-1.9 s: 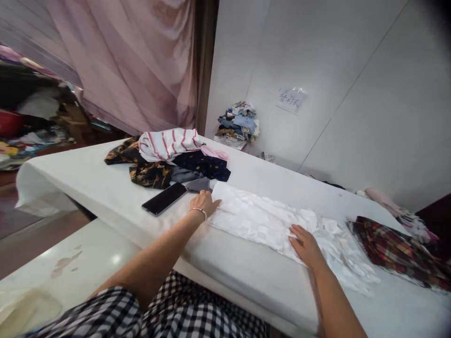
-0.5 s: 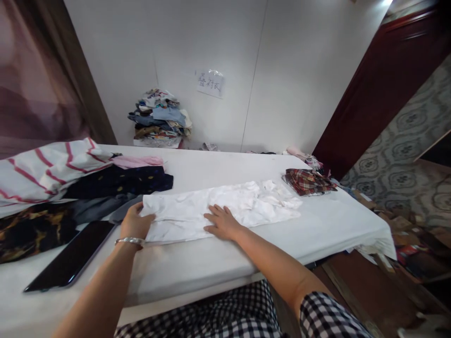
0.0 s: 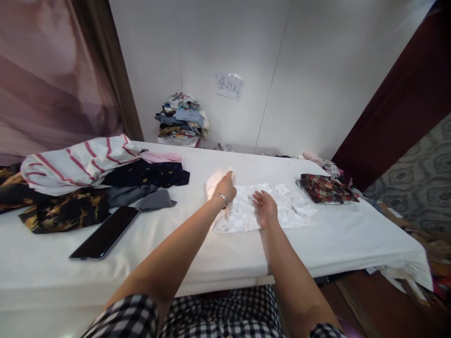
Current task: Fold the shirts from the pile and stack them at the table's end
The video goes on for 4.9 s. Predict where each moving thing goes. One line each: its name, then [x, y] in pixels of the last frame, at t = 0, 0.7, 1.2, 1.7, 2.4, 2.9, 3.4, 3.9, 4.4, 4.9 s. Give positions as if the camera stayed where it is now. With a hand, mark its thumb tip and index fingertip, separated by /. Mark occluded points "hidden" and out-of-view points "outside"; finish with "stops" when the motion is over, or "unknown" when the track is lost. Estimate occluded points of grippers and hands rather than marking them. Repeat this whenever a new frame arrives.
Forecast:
white shirt: [251, 206] [260, 204] [223, 208] [236, 209] [240, 210] [237, 209] [237, 209] [241, 210] stops
left hand: [234, 190]/[232, 174] [224, 197]/[217, 199] [188, 192]/[184, 194] [226, 175]/[215, 172] [225, 198]/[218, 190] [210, 200]/[211, 193] [210, 201]/[213, 195] [224, 203]/[223, 196] [224, 205]/[224, 200] [224, 205]/[224, 200]
right hand: [263, 193]/[262, 192] [235, 215]/[232, 205] [240, 206]/[234, 200] [262, 194]/[259, 192] [250, 205]/[250, 192] [243, 203]/[241, 185] [252, 208]/[250, 196] [262, 191]/[260, 181] [265, 192]/[261, 188] [258, 190]/[257, 192]

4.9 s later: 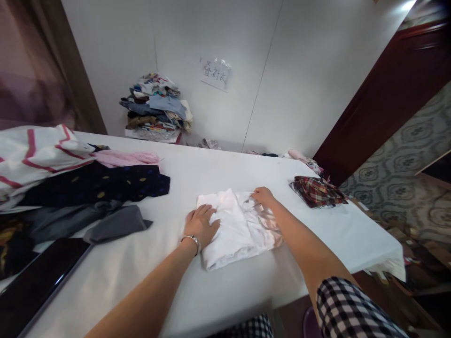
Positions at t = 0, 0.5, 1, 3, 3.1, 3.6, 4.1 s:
left hand: [216, 220]/[216, 212] [217, 219]/[216, 212] [231, 194]/[227, 186] unknown
right hand: [253, 196]/[252, 198] [266, 207]/[263, 204] [275, 257]/[269, 257] [263, 220]/[263, 211] [257, 219]/[255, 212] [253, 213]/[251, 208] [281, 237]/[280, 230]

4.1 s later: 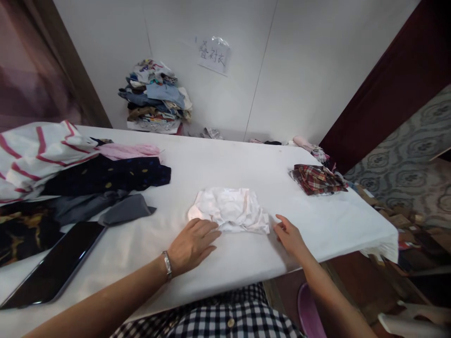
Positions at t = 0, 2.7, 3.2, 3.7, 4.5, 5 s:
white shirt: [230, 209] [321, 168] [323, 175] stops
white shirt with red stripes: [41, 155] [41, 155] [41, 155] [41, 155] [31, 161] [33, 149]
right hand: [274, 222]/[274, 215] [320, 175]/[326, 167] [275, 195]/[271, 185] [218, 212]/[212, 205] [218, 214]/[215, 208] [219, 212]/[215, 208]

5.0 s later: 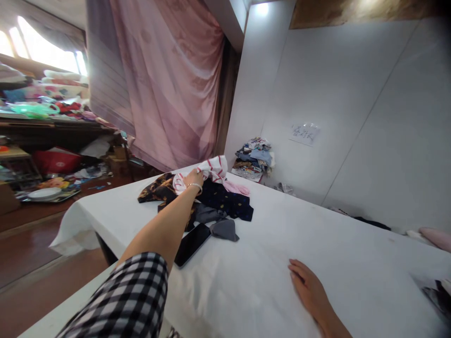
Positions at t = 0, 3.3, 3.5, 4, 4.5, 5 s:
white shirt with red stripes: [202, 174] [330, 200] [298, 257] [293, 251] [287, 248] [289, 245]
left hand: [204, 171]/[202, 174] [348, 136]/[343, 121] [339, 206]/[336, 193] [288, 258]/[285, 251] unknown
right hand: [293, 274]/[287, 267] [428, 229]/[420, 236] [416, 294]/[419, 294] [358, 288]/[348, 274] [346, 286]/[343, 272] [347, 284]/[347, 267]

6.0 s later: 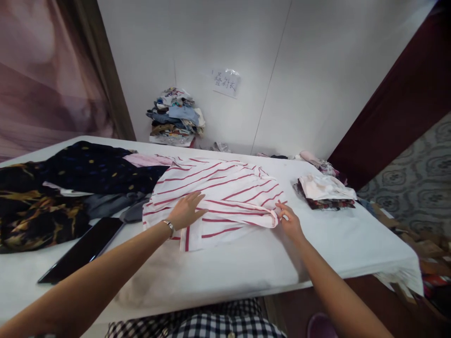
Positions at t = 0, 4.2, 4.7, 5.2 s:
white shirt with red stripes: [215, 197] [204, 202] [208, 210] [206, 206]
right hand: [280, 218]/[280, 219] [295, 204]/[295, 205] [296, 205]/[294, 204] [263, 198]/[263, 194]

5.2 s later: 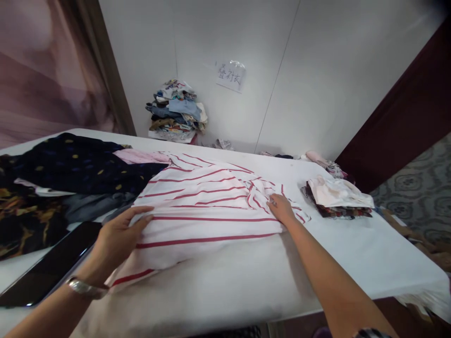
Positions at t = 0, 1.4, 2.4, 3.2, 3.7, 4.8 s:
left hand: [156, 220]/[154, 215] [161, 284]/[184, 261] [166, 278]/[176, 251] [231, 210]/[229, 204] [239, 193]/[238, 190] [170, 229]/[166, 230]
right hand: [269, 203]/[268, 198] [285, 226]/[283, 217] [297, 232]/[290, 225] [259, 228]/[258, 216] [260, 229]/[258, 217] [256, 194]/[262, 193]

